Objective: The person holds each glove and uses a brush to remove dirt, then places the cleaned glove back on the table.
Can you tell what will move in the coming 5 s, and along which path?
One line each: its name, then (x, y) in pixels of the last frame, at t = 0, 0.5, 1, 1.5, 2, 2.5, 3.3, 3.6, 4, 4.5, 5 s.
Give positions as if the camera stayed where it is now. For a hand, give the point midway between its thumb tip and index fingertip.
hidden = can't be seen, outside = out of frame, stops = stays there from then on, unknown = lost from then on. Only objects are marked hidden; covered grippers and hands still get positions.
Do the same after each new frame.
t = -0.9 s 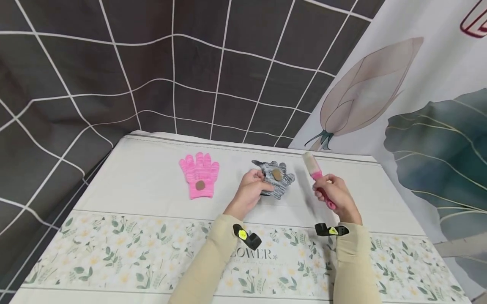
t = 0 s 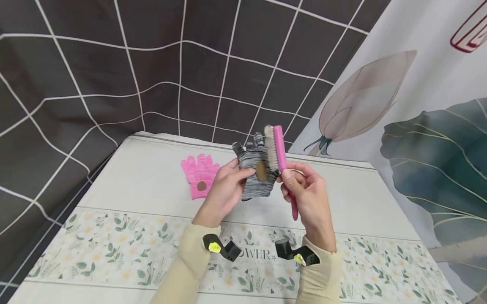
gray striped knit glove: (256, 167) (244, 168) (239, 166) (243, 167) (243, 166) (237, 164) (243, 169) (240, 167) (240, 168) (243, 169) (240, 167)
pink cleaning brush: (283, 166) (267, 168) (260, 170) (265, 169) (276, 166) (258, 168) (269, 165) (259, 166) (259, 168) (265, 166) (257, 167)
left hand: (255, 161) (240, 164) (244, 164) (248, 166) (243, 165) (241, 167) (241, 167) (240, 167) (240, 169) (242, 171) (243, 166)
right hand: (289, 169) (274, 170) (261, 170) (267, 171) (277, 164) (259, 170) (272, 166) (263, 168) (264, 170) (270, 169) (262, 168)

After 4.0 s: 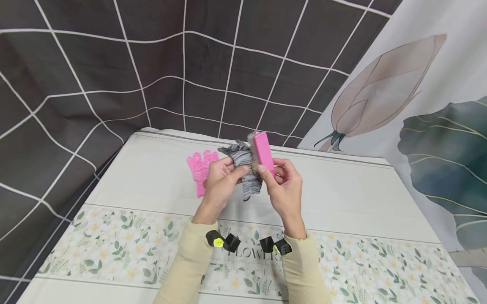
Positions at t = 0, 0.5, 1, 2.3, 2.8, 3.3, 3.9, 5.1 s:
pink cleaning brush: (266, 165) (273, 164) (265, 165) (256, 168) (263, 166) (270, 164) (257, 167) (259, 167)
right hand: (272, 168) (278, 167) (270, 167) (260, 170) (267, 170) (276, 168) (263, 171) (264, 171)

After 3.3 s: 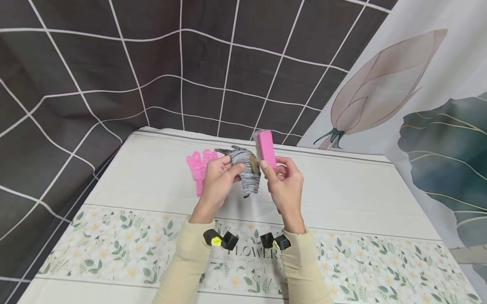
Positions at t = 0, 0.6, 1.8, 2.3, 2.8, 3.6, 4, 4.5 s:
pink cleaning brush: (269, 163) (256, 166) (258, 166) (265, 164) stops
right hand: (275, 166) (262, 170) (263, 169) (268, 167) stops

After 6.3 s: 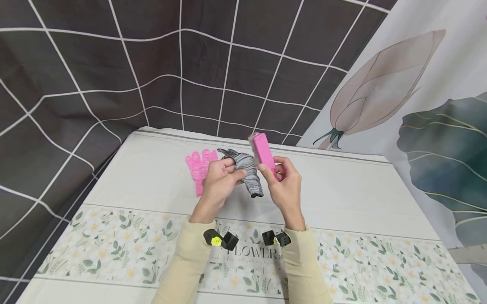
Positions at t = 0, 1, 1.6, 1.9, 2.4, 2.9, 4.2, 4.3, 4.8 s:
gray striped knit glove: (247, 168) (244, 165) (243, 169) (245, 169) (245, 171) (246, 172) (237, 171) (235, 171) (232, 167)
pink cleaning brush: (267, 164) (273, 164) (263, 164) (265, 164) (273, 164) (277, 162) (255, 166) stops
left hand: (244, 172) (244, 165) (244, 165) (246, 165) (244, 165) (248, 157) (236, 159) (235, 158) (231, 155)
right hand: (272, 167) (276, 164) (267, 168) (270, 168) (277, 167) (282, 165) (261, 173) stops

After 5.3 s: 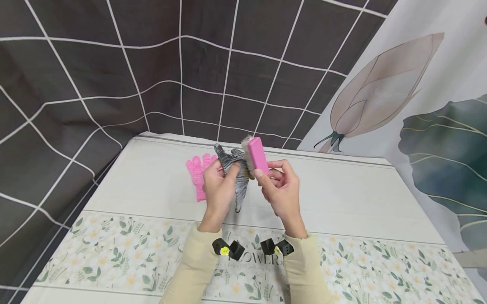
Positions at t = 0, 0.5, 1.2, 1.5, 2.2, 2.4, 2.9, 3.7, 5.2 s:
gray striped knit glove: (237, 171) (228, 169) (235, 171) (237, 171) (230, 176) (226, 175) (240, 174) (238, 174) (239, 168)
pink cleaning brush: (261, 168) (254, 171) (265, 167) (268, 166) (246, 175) (245, 175) (254, 170) (252, 171) (262, 169)
left hand: (238, 164) (227, 156) (230, 160) (236, 163) (232, 161) (225, 159) (238, 162) stops
right hand: (269, 173) (261, 177) (273, 171) (276, 171) (249, 180) (249, 182) (260, 175) (258, 178) (263, 168)

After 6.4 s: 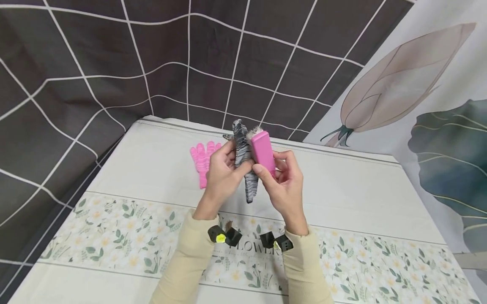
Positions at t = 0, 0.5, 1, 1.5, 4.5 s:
gray striped knit glove: (244, 159) (248, 161) (239, 160) (245, 165) (259, 165)
pink cleaning brush: (266, 165) (276, 161) (262, 165) (262, 164) (296, 171)
right hand: (268, 163) (278, 162) (262, 169) (265, 166) (291, 157)

